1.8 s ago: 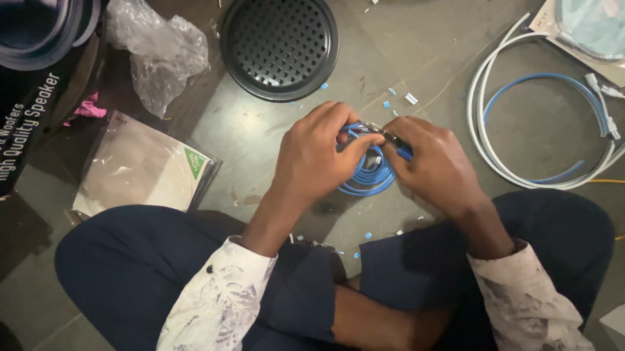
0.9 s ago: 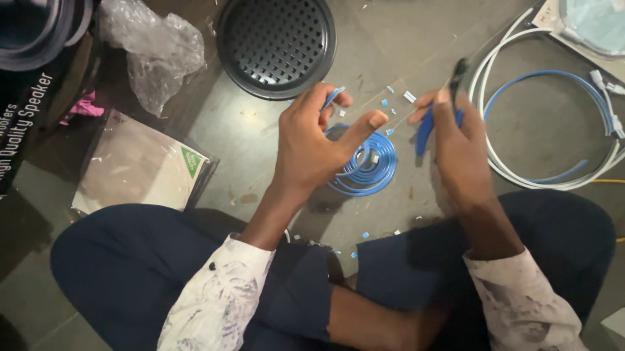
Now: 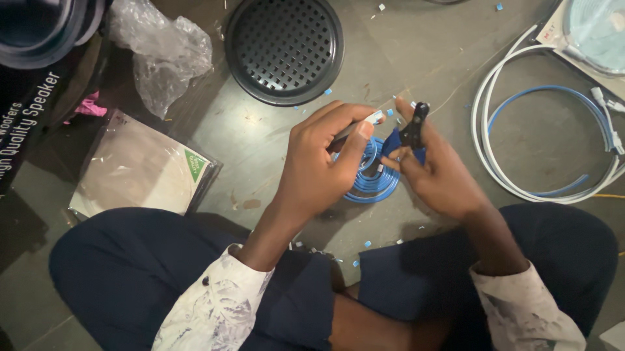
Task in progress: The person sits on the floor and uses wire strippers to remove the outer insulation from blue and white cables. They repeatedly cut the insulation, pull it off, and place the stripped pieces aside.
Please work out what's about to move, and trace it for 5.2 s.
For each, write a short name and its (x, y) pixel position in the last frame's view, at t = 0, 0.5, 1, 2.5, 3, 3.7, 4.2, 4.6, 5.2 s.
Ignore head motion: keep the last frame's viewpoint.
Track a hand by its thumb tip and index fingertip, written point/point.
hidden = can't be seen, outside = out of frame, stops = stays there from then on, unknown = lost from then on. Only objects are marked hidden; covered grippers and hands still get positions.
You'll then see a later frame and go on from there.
blue-handled wire strippers: (410, 135) (413, 129) (411, 152) (394, 144) (393, 149) (385, 159) (387, 176) (381, 165) (387, 172)
left hand: (367, 124)/(376, 114) (365, 130)/(369, 125) (361, 126)/(356, 119) (362, 140)/(352, 130) (361, 145)/(351, 134) (356, 158)/(350, 153) (353, 169)/(347, 163) (355, 165)/(351, 159) (363, 159)/(356, 155)
right hand: (402, 157)/(401, 103) (407, 145)/(410, 94) (410, 144)/(388, 134) (393, 155)/(390, 104) (391, 159)/(385, 123) (386, 171)/(379, 131) (379, 189)/(374, 161) (379, 181)/(377, 142) (371, 181)/(371, 160)

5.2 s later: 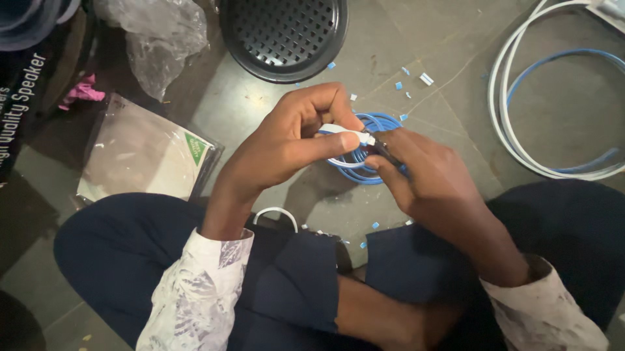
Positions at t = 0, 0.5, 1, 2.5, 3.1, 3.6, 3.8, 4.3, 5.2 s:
blue-handled wire strippers: (388, 154) (390, 149) (411, 139) (435, 123) (431, 129) (432, 122) (432, 126) (434, 126) (451, 140)
coiled blue and white cable: (361, 156) (365, 155) (378, 161) (376, 155) (383, 165) (379, 161) (379, 161) (381, 161) (396, 154)
left hand: (358, 141)/(351, 137) (359, 141)/(354, 135) (401, 137)/(358, 131) (382, 125)/(374, 115) (373, 118)/(376, 129) (373, 114)/(373, 124) (373, 115)/(373, 122) (381, 125)/(374, 126) (335, 87)/(339, 76)
right hand: (370, 165)/(370, 142) (382, 162)/(373, 130) (399, 151)/(393, 135) (404, 129)/(393, 133) (394, 136)/(389, 137) (398, 131)/(389, 136) (401, 133)/(389, 139) (403, 132)/(393, 141) (449, 127)/(475, 107)

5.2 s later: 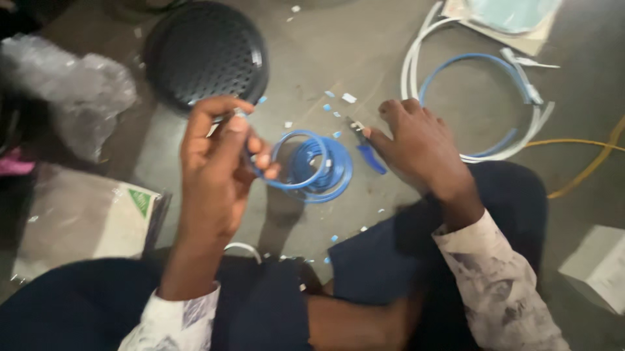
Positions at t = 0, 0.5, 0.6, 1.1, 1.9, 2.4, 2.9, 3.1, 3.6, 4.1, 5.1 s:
blue-handled wire strippers: (365, 144) (363, 131) stops
coiled blue and white cable: (312, 168) (312, 162) (313, 163) (315, 162) (283, 172) (284, 173) (319, 125) (284, 175) (293, 172) (283, 173) (279, 176)
short white and blue cable length: (413, 88) (408, 116) (411, 116) (475, 94) (446, 46) (443, 51) (451, 53) (440, 56) (318, 87) (272, 121) (249, 126)
left hand: (242, 119)/(244, 109) (244, 121)/(250, 111) (247, 121)/(253, 111) (242, 118)/(248, 112) (245, 125)/(253, 111) (252, 130)/(255, 113) (252, 130)/(255, 118) (254, 129)/(250, 119) (265, 110)/(264, 115) (248, 111)/(252, 104) (256, 116)/(256, 107)
right hand: (366, 133)/(384, 111) (508, 109)/(523, 113) (505, 116)/(516, 117) outside (269, 141)/(256, 114) (270, 140)/(262, 124) (271, 140)/(264, 127) (276, 133)/(268, 118) (285, 128)/(282, 111) (280, 139)/(274, 118) (282, 139)/(281, 117)

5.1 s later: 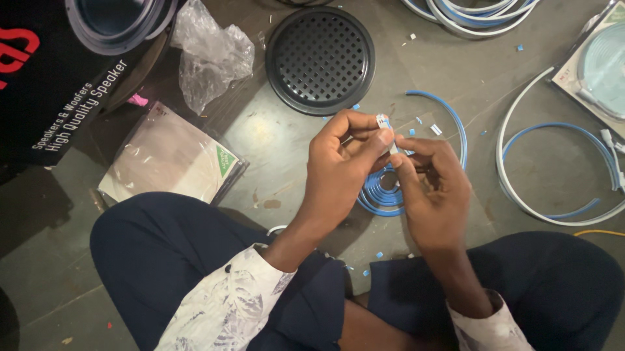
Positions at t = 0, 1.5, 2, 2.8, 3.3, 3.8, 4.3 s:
coiled blue and white cable: (381, 192) (413, 233) (430, 238) (437, 249) (433, 244) (440, 261) (429, 225)
short white and blue cable length: (464, 151) (286, 199) (322, 218) (313, 251) (311, 255) (305, 240) (241, 145)
left hand: (383, 134)/(383, 125) (130, 41)/(125, 51) unknown
right hand: (396, 161)/(402, 142) (411, 332)/(409, 300) outside outside outside outside (406, 170)/(395, 161)

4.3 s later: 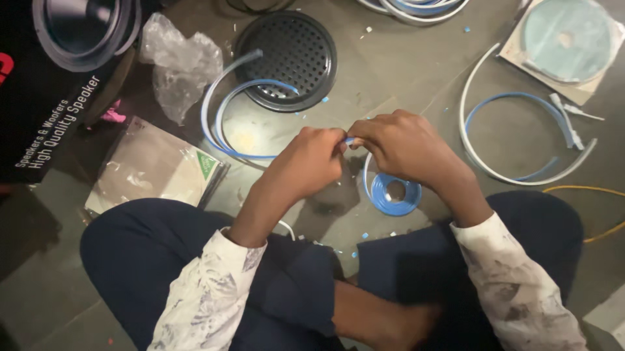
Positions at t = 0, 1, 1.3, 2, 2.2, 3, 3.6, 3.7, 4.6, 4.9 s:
blue-handled wire strippers: hidden hidden hidden hidden hidden (411, 155) (387, 119) (380, 119) (400, 131) (382, 122)
coiled blue and white cable: (394, 191) (389, 184) (387, 185) (394, 184) (395, 186) (389, 183) (392, 179) (397, 175) (404, 163) (430, 152)
short white and blue cable length: (213, 137) (231, 125) (228, 130) (240, 144) (242, 148) (250, 149) (253, 147) (251, 143) (265, 170) (275, 180)
left hand: (345, 149)/(345, 148) (335, 135)/(334, 155) (335, 135)/(343, 129) (352, 140)/(353, 129) (353, 138)/(351, 129) (324, 117)/(321, 123) (330, 141)/(330, 146) (330, 149)/(328, 157) (284, 117)/(285, 125) (314, 136)/(311, 142)
right hand: (367, 144)/(357, 138) (362, 139)/(363, 125) (365, 137)/(364, 125) (368, 135)/(369, 127) (370, 136)/(369, 129) (404, 169)/(411, 155) (379, 124)/(375, 111) (378, 122)/(374, 111) (387, 134)/(391, 130) (362, 122)/(359, 104)

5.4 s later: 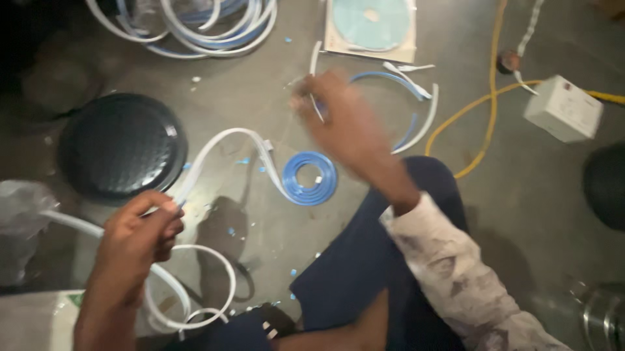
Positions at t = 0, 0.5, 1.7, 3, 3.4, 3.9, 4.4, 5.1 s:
blue-handled wire strippers: (317, 102) hidden (421, 137) (227, 186) (230, 186) (237, 186) (234, 191) (232, 190)
coiled blue and white cable: (308, 177) (307, 178) (303, 181) (293, 168) stops
short white and blue cable length: (166, 278) (171, 283) (168, 282) (168, 265) (170, 261) (172, 258) (170, 265) (167, 268)
left hand: (175, 210)/(176, 214) (163, 214)/(167, 220) (178, 192)/(181, 197) (196, 183)/(206, 183) (198, 182)/(210, 182) (196, 180)/(207, 181) (202, 186)/(204, 191) (197, 188)/(201, 190)
right hand: (300, 110)/(305, 96) (544, 97)/(586, 108) (399, 138)/(396, 129) (226, 198)/(217, 174) (229, 199)/(224, 179) (223, 195)/(230, 182) (230, 202)/(227, 183) (222, 216)/(238, 188)

